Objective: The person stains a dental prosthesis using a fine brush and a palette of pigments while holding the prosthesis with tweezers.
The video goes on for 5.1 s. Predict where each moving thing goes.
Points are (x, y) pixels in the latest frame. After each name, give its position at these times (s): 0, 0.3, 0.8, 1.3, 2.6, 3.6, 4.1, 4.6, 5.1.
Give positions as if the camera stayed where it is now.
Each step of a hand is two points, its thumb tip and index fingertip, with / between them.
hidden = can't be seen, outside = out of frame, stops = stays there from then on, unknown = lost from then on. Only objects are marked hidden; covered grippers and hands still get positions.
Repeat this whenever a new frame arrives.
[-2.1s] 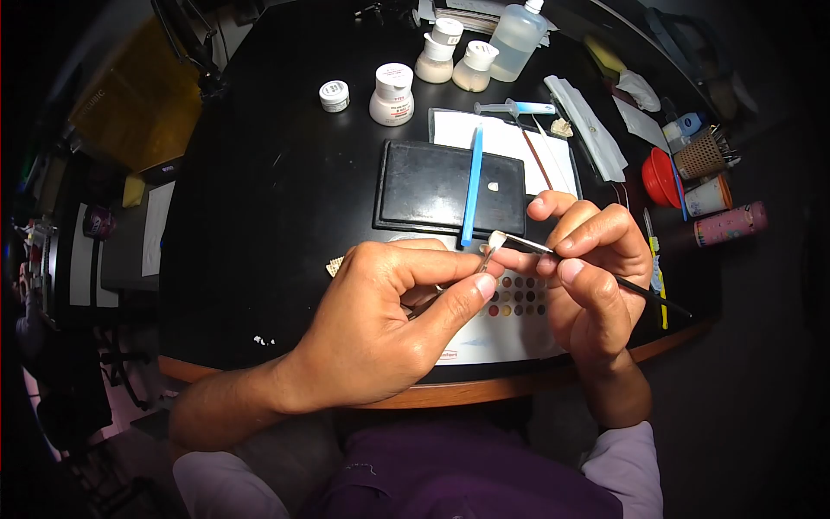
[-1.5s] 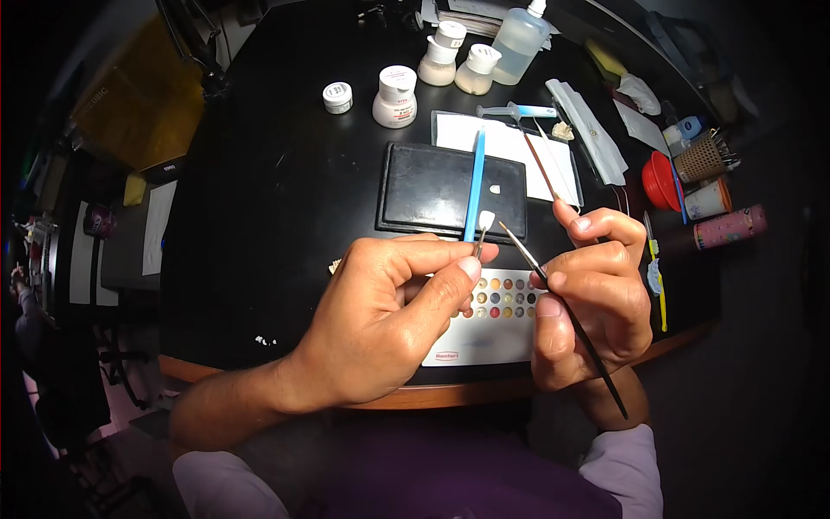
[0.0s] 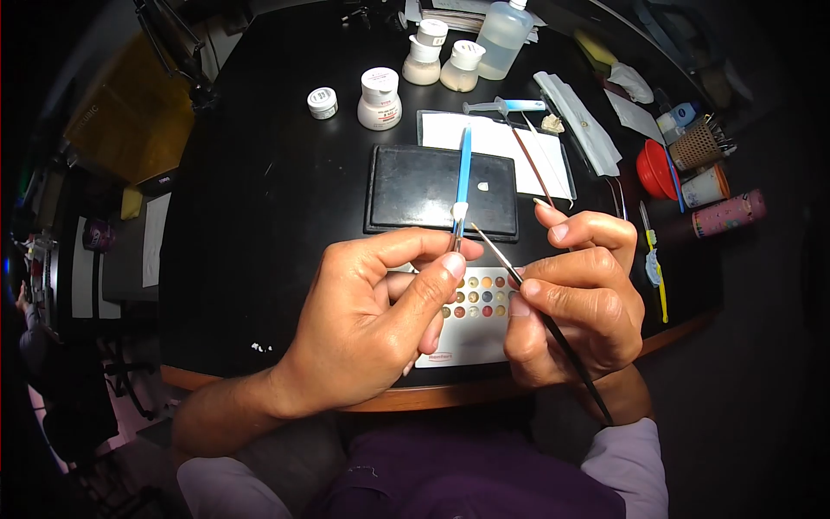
fine black-handled brush: (545, 318) (541, 323) (526, 318) (524, 323) (614, 302) (612, 322) (608, 330) stops
metal tweezers: (438, 296) (432, 319) (455, 316) (454, 318) (392, 271) (399, 276) (411, 286) stops
small white dental crown: (459, 210) (450, 212) (443, 222) (443, 221) (471, 250) (480, 269) (482, 294) stops
left hand: (454, 262)/(476, 258) (456, 253)/(475, 265) (452, 253)/(476, 261) (453, 252)/(476, 261) (434, 251)/(459, 233) (439, 259)/(471, 235) (446, 276)/(481, 249) (447, 277)/(480, 256) (445, 278)/(467, 261)
right hand: (508, 295)/(521, 289) (498, 301)/(523, 294) (493, 297)/(513, 289) (499, 307)/(514, 300) (576, 295)/(579, 263) (567, 311)/(574, 298) (564, 320)/(572, 314) (564, 324)/(569, 324) (559, 318)/(569, 319)

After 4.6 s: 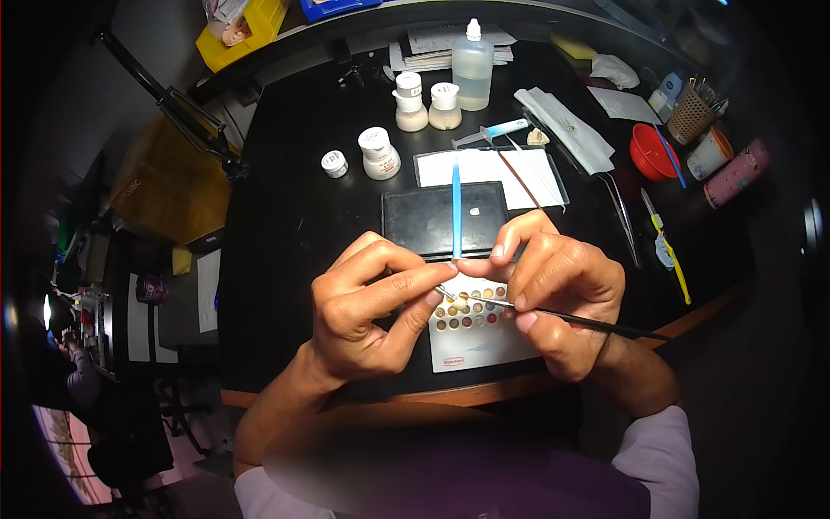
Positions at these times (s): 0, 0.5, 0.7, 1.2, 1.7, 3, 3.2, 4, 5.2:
fine black-handled brush: (571, 318) (572, 316) (572, 316) (565, 279) (464, 330) (595, 307) (605, 304) (577, 317) (561, 324)
metal tweezers: (402, 298) (402, 298) (403, 299) (384, 284) (388, 299) (357, 262) (358, 261) (358, 262) (320, 245)
small white dental crown: (460, 302) (457, 301) (457, 301) (382, 221) (359, 204) (363, 200) (363, 201) (363, 200) (346, 206)
left hand: (431, 290)/(450, 269) (430, 291)/(442, 274) (431, 291)/(443, 275) (388, 250)/(408, 240) (369, 234)/(397, 225) (368, 230)/(384, 225) (368, 230)/(384, 226) (370, 231)/(389, 226) (343, 230)/(355, 238)
right hand: (524, 313)/(523, 311) (520, 309)/(523, 307) (520, 309)/(524, 307) (498, 257)/(504, 247) (465, 293)/(459, 276) (595, 300)/(600, 287) (604, 299)/(617, 300) (582, 303)/(593, 312) (533, 245)/(532, 240)

